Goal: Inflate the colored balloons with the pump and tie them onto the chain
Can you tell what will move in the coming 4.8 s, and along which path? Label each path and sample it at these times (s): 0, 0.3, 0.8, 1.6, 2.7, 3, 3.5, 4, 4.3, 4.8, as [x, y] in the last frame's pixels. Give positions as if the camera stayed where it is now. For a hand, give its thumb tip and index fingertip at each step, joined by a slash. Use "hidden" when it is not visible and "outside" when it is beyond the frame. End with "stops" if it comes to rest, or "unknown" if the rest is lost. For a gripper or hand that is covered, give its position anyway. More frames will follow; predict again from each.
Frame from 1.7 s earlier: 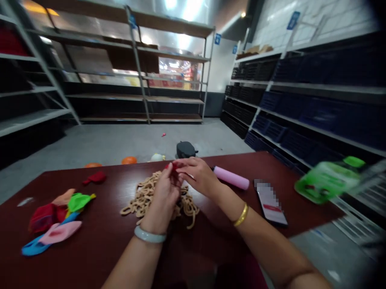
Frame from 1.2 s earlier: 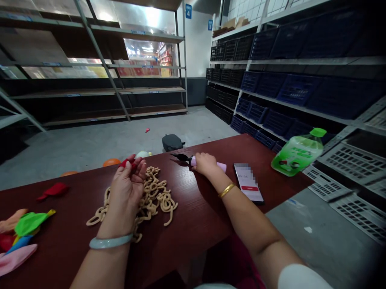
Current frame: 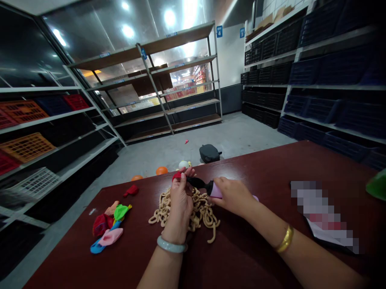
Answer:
red balloon with gold print: [178, 176] [182, 176] [176, 174] [182, 173] [158, 175] [130, 175] [163, 170] [114, 185] [143, 175] [140, 176]
pink and black hand pump: [220, 190] [222, 189] [224, 188] [225, 187] [209, 193] [207, 197] [209, 194] stops
left hand: [184, 173]/[184, 168] [189, 174]/[193, 172] [187, 174]/[181, 168] [186, 174]/[191, 171] [165, 174]/[167, 175] [144, 174]/[147, 176] [182, 175]/[184, 177] [139, 176]/[142, 179] [168, 175]/[170, 177] [165, 176]/[166, 178]
right hand: [211, 197]/[216, 185] [213, 195]/[218, 182] [211, 195]/[219, 184] [211, 194]/[218, 182] [209, 205]/[204, 181] [212, 207]/[204, 186] [209, 204]/[202, 181] [212, 205]/[203, 183] [211, 199]/[207, 180] [207, 203]/[203, 182]

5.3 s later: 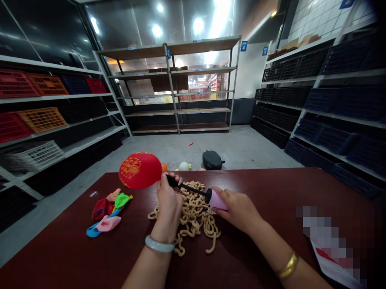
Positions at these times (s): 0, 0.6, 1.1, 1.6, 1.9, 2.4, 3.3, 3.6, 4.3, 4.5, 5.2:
red balloon with gold print: [141, 171] [154, 169] [138, 170] [162, 169] [119, 174] [162, 170] [139, 167] [168, 168] [118, 174] [141, 170] [124, 172]
left hand: [168, 172]/[168, 175] [179, 174]/[178, 178] [167, 172]/[167, 175] [185, 177]/[185, 180] [155, 171]/[155, 175] [187, 178]/[187, 180] [168, 172]/[169, 175] [192, 180]/[192, 183] [154, 172]/[155, 176] [172, 174]/[172, 177] [164, 174]/[166, 177]

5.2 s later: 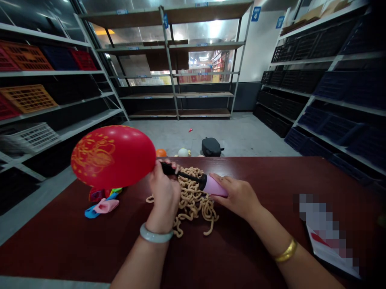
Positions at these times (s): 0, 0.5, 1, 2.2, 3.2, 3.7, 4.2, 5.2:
red balloon with gold print: [113, 157] [132, 157] [151, 149] [130, 146] [151, 154] [93, 156] [149, 160] [143, 158]
left hand: [160, 159]/[163, 163] [172, 163]/[175, 166] [182, 164]/[183, 167] [172, 160]/[172, 162] [190, 167]/[191, 170] [148, 157]/[149, 160] [186, 167]/[189, 169] [168, 159]/[174, 162]

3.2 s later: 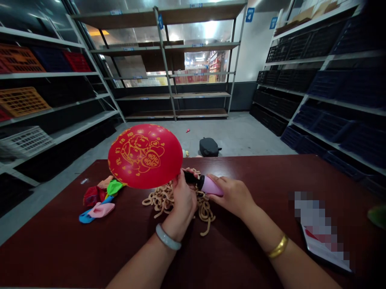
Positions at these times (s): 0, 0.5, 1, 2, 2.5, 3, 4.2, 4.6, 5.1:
red balloon with gold print: [145, 156] [85, 160] [143, 162] [137, 160] [140, 154] [84, 147] [85, 156] [148, 143] [143, 152]
pink and black hand pump: [213, 187] [205, 189] [213, 188] [222, 187] [221, 188] [214, 188] [217, 187] [221, 188] [220, 191]
left hand: [186, 169]/[187, 171] [143, 159]/[144, 162] [181, 168]/[184, 170] [163, 160]/[169, 164] [178, 163]/[181, 167] [146, 155]/[149, 161] [146, 157]/[151, 161] [185, 166]/[189, 169] [184, 168]/[188, 169]

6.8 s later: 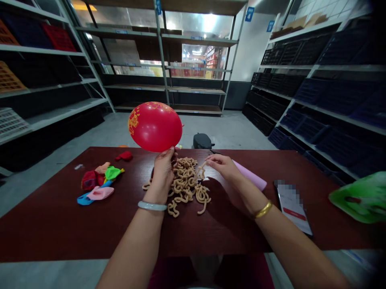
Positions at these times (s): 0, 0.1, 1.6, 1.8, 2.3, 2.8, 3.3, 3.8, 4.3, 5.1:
red balloon with gold print: [155, 127] [154, 128] [178, 127] [160, 129] [167, 125] [168, 132] [185, 131] [192, 130] [190, 126] [193, 128]
short tan cord piece: [202, 169] [203, 167] [183, 158] [172, 151] [181, 154] [183, 152] [188, 157] [195, 159] [192, 157] [196, 159]
left hand: [175, 148]/[177, 150] [176, 148]/[177, 149] [186, 154]/[185, 154] [183, 152]/[179, 158] [185, 154]/[181, 158] [183, 155]/[179, 158] [189, 155]/[191, 159] [192, 158]/[195, 163] [191, 156]/[194, 160] [196, 159]/[200, 159]
right hand: [207, 162]/[207, 166] [210, 158]/[210, 163] [184, 156]/[183, 156] [169, 145]/[164, 144] [183, 157]/[180, 156] [186, 150]/[186, 154] [191, 159]/[189, 162] [197, 158]/[195, 159] [196, 158]/[194, 158] [199, 157]/[199, 158]

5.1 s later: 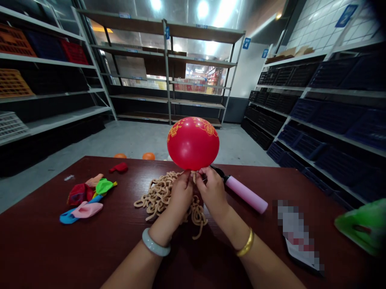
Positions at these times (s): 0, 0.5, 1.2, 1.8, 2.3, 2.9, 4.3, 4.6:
red balloon with gold print: [193, 144] [192, 139] [188, 136] [190, 140] [190, 137] [189, 136] [186, 149] [184, 149]
short tan cord piece: [194, 176] [194, 175] [193, 176] [194, 177] [195, 177] [194, 179] [211, 183] [204, 178]
left hand: [195, 176]/[198, 175] [194, 175]/[199, 176] [195, 175]/[200, 177] [196, 176]/[200, 178] [196, 177]/[199, 179] [195, 176]/[199, 178] [208, 182]/[207, 190] [200, 176]/[202, 182]
right hand: [197, 174]/[197, 175] [198, 174]/[196, 174] [198, 177]/[195, 177] [198, 176]/[197, 174] [200, 176]/[198, 175] [201, 177]/[196, 177] [213, 165]/[213, 169] [205, 168]/[205, 171]

